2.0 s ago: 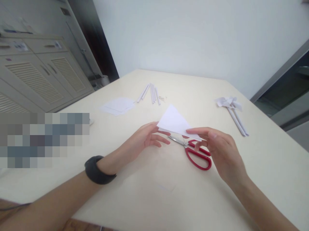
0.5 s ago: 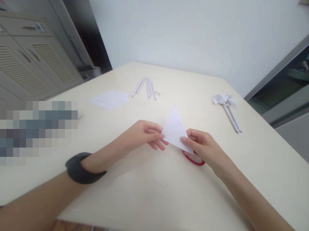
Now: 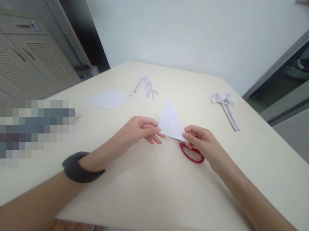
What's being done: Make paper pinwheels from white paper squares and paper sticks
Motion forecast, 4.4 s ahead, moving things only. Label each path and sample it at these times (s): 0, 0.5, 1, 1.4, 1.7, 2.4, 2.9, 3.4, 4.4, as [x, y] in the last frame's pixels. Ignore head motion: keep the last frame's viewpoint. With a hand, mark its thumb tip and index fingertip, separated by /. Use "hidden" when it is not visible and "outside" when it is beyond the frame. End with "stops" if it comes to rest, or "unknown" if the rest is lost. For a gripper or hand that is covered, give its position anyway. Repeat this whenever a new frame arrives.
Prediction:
white creased paper square: [170, 124] [170, 124] [179, 138] [179, 141] [180, 152] [163, 141] [170, 135] [166, 152] [167, 146]
left hand: [163, 129]/[162, 132] [164, 132]/[162, 137] [167, 138]/[168, 141] [167, 144]/[168, 146] [167, 150]/[169, 152] [162, 126]/[160, 130] [167, 132]/[166, 131] [166, 136]/[166, 133] [173, 146]/[175, 141]
right hand: [183, 134]/[182, 138] [182, 132]/[182, 139] [182, 135]/[184, 145] [181, 135]/[180, 141] [182, 134]/[182, 143] [182, 137]/[184, 140] [180, 137]/[185, 144] [179, 142]/[180, 146] [176, 141]/[182, 146]

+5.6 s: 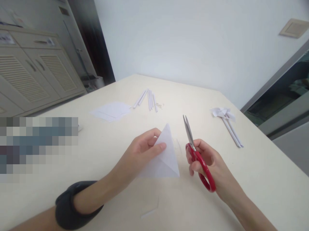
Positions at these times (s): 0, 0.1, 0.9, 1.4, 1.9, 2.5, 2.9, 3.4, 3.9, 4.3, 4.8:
white creased paper square: [163, 159] [163, 159] [159, 174] [159, 175] [159, 173] [160, 174] [159, 174] [160, 174] [159, 175] stops
red-handled scissors: [195, 152] [199, 155] [183, 171] stops
left hand: [166, 143]/[166, 148] [165, 143]/[165, 148] [168, 151]/[169, 158] [167, 148]/[171, 158] [166, 147]/[171, 156] [167, 148]/[168, 156] [166, 148]/[167, 157] [167, 147]/[166, 158] [166, 146]/[168, 157] [169, 148]/[172, 159] [170, 149]/[172, 159]
right hand: [188, 162]/[193, 156] [202, 156]/[195, 159] [181, 175]/[181, 177] [182, 169]/[186, 182] [184, 170]/[187, 180] [181, 172]/[185, 180] [182, 173]/[181, 176] [180, 174]/[184, 179] [179, 172]/[183, 179] [181, 171]/[184, 177] [181, 173]/[184, 184]

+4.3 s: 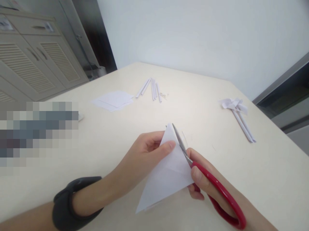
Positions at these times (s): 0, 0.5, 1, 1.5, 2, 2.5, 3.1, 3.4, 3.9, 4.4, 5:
left hand: [176, 140]/[178, 153] [177, 142]/[178, 153] [176, 140]/[178, 153] [175, 141]/[179, 153] [176, 142]/[177, 154] [167, 135]/[161, 151] [167, 135]/[162, 151] [167, 135]/[162, 151] [167, 135]/[163, 151] [168, 134]/[168, 151] [171, 134]/[165, 153]
right hand: [189, 167]/[191, 172] [188, 168]/[191, 180] [187, 164]/[190, 175] [186, 164]/[194, 175] [186, 163]/[190, 173] [181, 165]/[189, 173] [183, 166]/[188, 179] [183, 166]/[186, 177] [183, 165]/[189, 180] [185, 163]/[192, 180] [186, 169]/[187, 190]

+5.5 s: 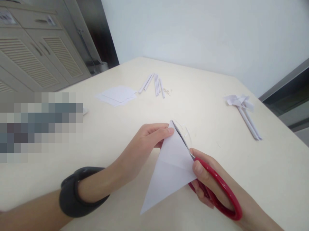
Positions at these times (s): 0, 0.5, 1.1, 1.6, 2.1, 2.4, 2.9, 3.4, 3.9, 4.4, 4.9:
white creased paper square: [169, 171] [169, 173] [168, 175] [167, 176] [172, 180] [178, 181] [176, 167] [179, 146] [190, 136] [194, 134] [191, 129]
red-handled scissors: [196, 161] [196, 162] [196, 163] [195, 163] [202, 153] [195, 147] [194, 148] [199, 156] stops
left hand: [175, 127]/[167, 145] [176, 129]/[164, 146] [176, 130]/[165, 146] [176, 129]/[167, 147] [182, 136]/[166, 151] [187, 141]/[173, 158] [180, 133]/[169, 150] [182, 131]/[179, 137] [182, 135]/[183, 131] [189, 147]/[187, 133] [177, 124]/[182, 139]
right hand: [190, 160]/[197, 177] [191, 161]/[194, 176] [189, 164]/[193, 183] [188, 164]/[190, 181] [190, 152]/[202, 159] [196, 150]/[196, 146] [197, 146]/[192, 144] [196, 149]/[199, 158] [202, 140]/[208, 151] [202, 140]/[214, 153] [200, 145]/[215, 156]

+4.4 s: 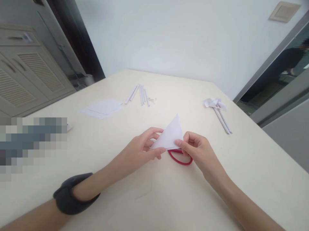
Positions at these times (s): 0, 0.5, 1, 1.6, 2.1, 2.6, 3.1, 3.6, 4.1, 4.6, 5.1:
white creased paper square: [170, 137] [167, 133] [164, 134] [158, 142] [157, 143] [157, 143] [161, 152] [164, 160] [165, 160] [166, 140] [167, 151]
left hand: [166, 148]/[166, 137] [154, 130]/[161, 142] [156, 135]/[159, 138] [158, 140]/[162, 134] [157, 138]/[161, 134] [155, 138]/[161, 132] [165, 149]/[165, 139] [167, 158]/[168, 147] [167, 160]/[172, 147] [159, 138]/[165, 132] [164, 144]/[164, 141]
right hand: [176, 140]/[187, 150] [175, 144]/[187, 152] [172, 152]/[175, 157] [167, 160]/[171, 164] [168, 158]/[173, 162] [169, 156]/[181, 161] [172, 147]/[174, 150] [176, 140]/[175, 149] [179, 139]/[179, 150] [185, 135]/[183, 142] [173, 145]/[170, 146]

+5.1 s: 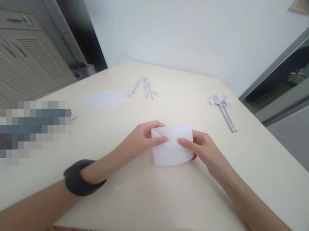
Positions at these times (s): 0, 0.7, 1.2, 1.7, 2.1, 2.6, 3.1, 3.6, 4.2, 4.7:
white creased paper square: [172, 144] [171, 141] [170, 143] [169, 145] [172, 138] [173, 143] [171, 158] [175, 147] stops
left hand: [170, 137]/[170, 134] [170, 143]/[172, 133] [167, 143]/[170, 134] [166, 145]/[171, 143] [166, 139]/[173, 129] [166, 135]/[169, 137] [171, 145]/[175, 150] [170, 132]/[178, 138] [174, 153]/[177, 152] [172, 150]/[168, 158]
right hand: [179, 138]/[175, 140] [180, 137]/[176, 139] [179, 139]/[175, 137] [180, 142]/[178, 140] [185, 137]/[183, 132] [191, 133]/[181, 139] [174, 150]/[174, 148] [180, 138]/[182, 144] [183, 135]/[184, 141] [177, 143]/[177, 149]

